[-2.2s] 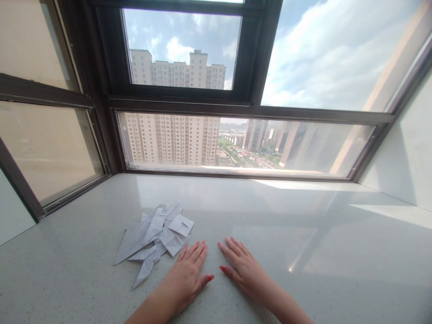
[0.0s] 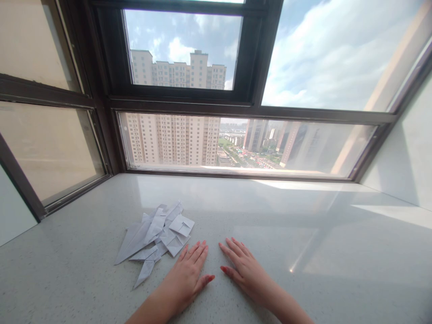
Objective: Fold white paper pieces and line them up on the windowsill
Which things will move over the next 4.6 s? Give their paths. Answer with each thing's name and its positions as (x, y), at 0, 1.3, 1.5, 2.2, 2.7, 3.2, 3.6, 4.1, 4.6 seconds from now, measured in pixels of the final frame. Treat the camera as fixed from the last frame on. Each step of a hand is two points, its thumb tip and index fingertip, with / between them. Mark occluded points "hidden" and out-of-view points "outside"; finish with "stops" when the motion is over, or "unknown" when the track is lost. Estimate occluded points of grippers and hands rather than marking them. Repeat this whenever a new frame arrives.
pile of white folded paper pieces: (151, 243) (151, 243) (151, 243) (151, 243) (151, 243) (151, 243) (177, 254) (185, 256) (188, 258)
white folded paper square: (183, 225) (183, 225) (183, 225) (183, 225) (183, 225) (184, 225) (210, 244) (214, 247) (221, 252)
white folded paper square: (175, 241) (175, 241) (175, 241) (175, 241) (175, 241) (178, 243) (207, 273) (215, 284) (217, 288)

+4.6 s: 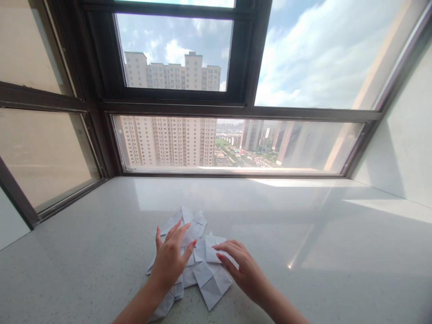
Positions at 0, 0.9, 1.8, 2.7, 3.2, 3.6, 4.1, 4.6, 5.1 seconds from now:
pile of white folded paper pieces: (186, 258) (184, 259) (168, 256) stops
white folded paper boat: hidden (231, 235) (227, 239) (220, 252) (218, 251) (219, 253) (220, 254) (216, 251) (214, 252)
white folded paper boat: (197, 225) (197, 225) (202, 216) (214, 247) (212, 247) (217, 251) (218, 251) (216, 248) (214, 250)
left hand: (193, 243)/(193, 227) (184, 235)/(189, 229) (201, 221)/(197, 220) (205, 247)/(209, 242) (205, 247)/(209, 241) (209, 254)/(214, 247) (213, 256)/(218, 256) (195, 224)/(195, 220) (190, 223)/(188, 217)
right hand: (219, 257)/(212, 252) (237, 234)/(238, 242) (232, 240)/(234, 248) (226, 251)/(218, 253) (232, 241)/(217, 255) (221, 251)/(216, 257) (223, 250)/(220, 256) (224, 245)/(226, 255) (223, 246)/(224, 255)

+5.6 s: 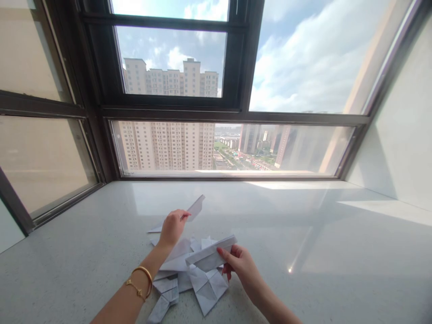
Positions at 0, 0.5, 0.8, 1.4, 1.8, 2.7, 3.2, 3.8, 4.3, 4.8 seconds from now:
white folded paper boat: (211, 255) (213, 259) (213, 260) (213, 261) (211, 252) (204, 293) (206, 286) (209, 290) (209, 290) (212, 284)
white folded paper boat: (211, 252) (212, 256) (213, 258) (213, 258) (210, 251) (203, 292) (206, 285) (209, 289) (208, 290) (211, 283)
white folded paper boat: (194, 209) (207, 249) (207, 250) (208, 250) (205, 246) (195, 284) (198, 277) (200, 280) (201, 283) (202, 277)
left hand: (186, 217)/(191, 217) (199, 257)/(202, 240) (200, 259)/(202, 256) (203, 260)/(208, 252) (198, 255)/(204, 246) (221, 293)/(228, 300) (221, 295)/(223, 322) (223, 302)/outside (222, 302)/(226, 321) (224, 305)/outside
right hand: (218, 249)/(220, 257) (217, 254)/(220, 261) (218, 255)/(219, 261) (217, 256)/(218, 263) (225, 247)/(221, 233) (210, 278)/(209, 282) (215, 273)/(202, 266) (216, 270)/(204, 270) (211, 273)/(214, 284) (218, 267)/(207, 260)

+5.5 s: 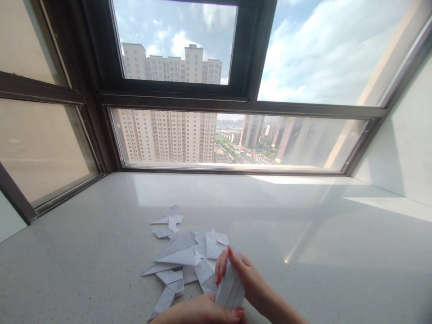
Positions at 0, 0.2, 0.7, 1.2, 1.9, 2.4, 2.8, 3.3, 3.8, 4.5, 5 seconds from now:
white folded paper boat: (229, 288) (221, 276) (223, 278) (220, 277) (226, 281) (240, 235) (245, 216) stops
white folded paper boat: (229, 287) (219, 274) (222, 276) (218, 275) (225, 280) (240, 234) (245, 215) stops
white folded paper boat: (228, 286) (218, 272) (220, 274) (217, 273) (224, 279) (240, 233) (245, 215) stops
left hand: (244, 316)/outside (231, 285)/(240, 323) (237, 292)/outside (233, 281)/(232, 315) (239, 301)/outside (236, 312)/outside unknown
right hand: (230, 246)/(219, 277) (237, 244)/(213, 252) (233, 261)/(212, 257) (231, 259)/(212, 258) (233, 276)/(226, 268) (250, 224)/(251, 231) (254, 211)/(257, 218) (258, 212)/(260, 209) (261, 207)/(263, 208) (225, 262)/(214, 248) (228, 249)/(215, 236)

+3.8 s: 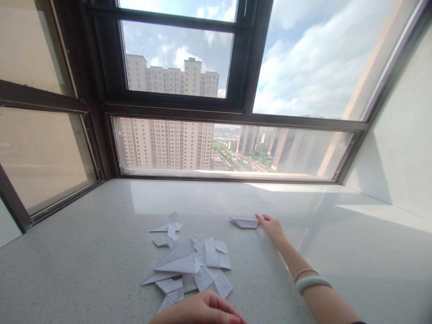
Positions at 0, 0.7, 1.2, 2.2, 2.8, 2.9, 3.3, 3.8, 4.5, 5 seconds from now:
white folded paper square: (217, 254) (215, 252) (213, 240) (186, 244) (195, 255) (199, 260) (207, 263) (207, 261) (208, 264) (210, 265)
white folded paper square: (213, 282) (213, 282) (213, 282) (214, 282) (219, 246) (218, 246) (208, 258) (207, 259) (209, 263) (211, 264)
left hand: (237, 321)/outside (237, 314)/outside (202, 247)/(221, 259) (190, 239)/(188, 236) (199, 247)/(190, 230) (202, 249)/(199, 237) (194, 241)/(207, 241) (208, 254)/(204, 238) (207, 256)/(205, 236) (218, 266)/(219, 255)
right hand: (258, 215)/(260, 216) (224, 271)/(213, 257) (227, 256)/(214, 243) (212, 270)/(217, 261) (228, 244)/(228, 230) (226, 246)/(225, 234) (217, 258)/(215, 243) (213, 263)/(215, 238) (215, 255)/(212, 245) (214, 259)/(213, 249)

